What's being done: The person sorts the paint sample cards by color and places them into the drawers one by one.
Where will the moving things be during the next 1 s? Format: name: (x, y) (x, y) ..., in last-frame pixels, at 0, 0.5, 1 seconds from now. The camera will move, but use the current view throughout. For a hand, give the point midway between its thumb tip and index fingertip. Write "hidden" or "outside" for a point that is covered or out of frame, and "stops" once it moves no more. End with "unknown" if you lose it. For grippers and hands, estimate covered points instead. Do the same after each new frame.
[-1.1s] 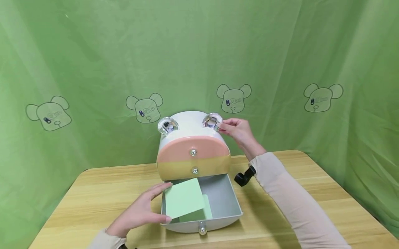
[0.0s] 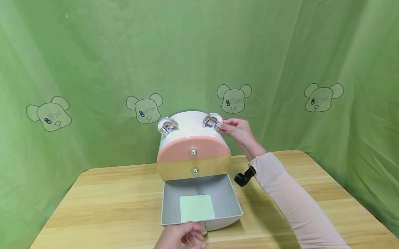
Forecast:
light green paint sample card: (197, 208) (197, 208) (195, 197)
gray-blue drawer with silver knob: (201, 205) (201, 205) (198, 195)
left hand: (214, 236) (210, 238) (210, 218)

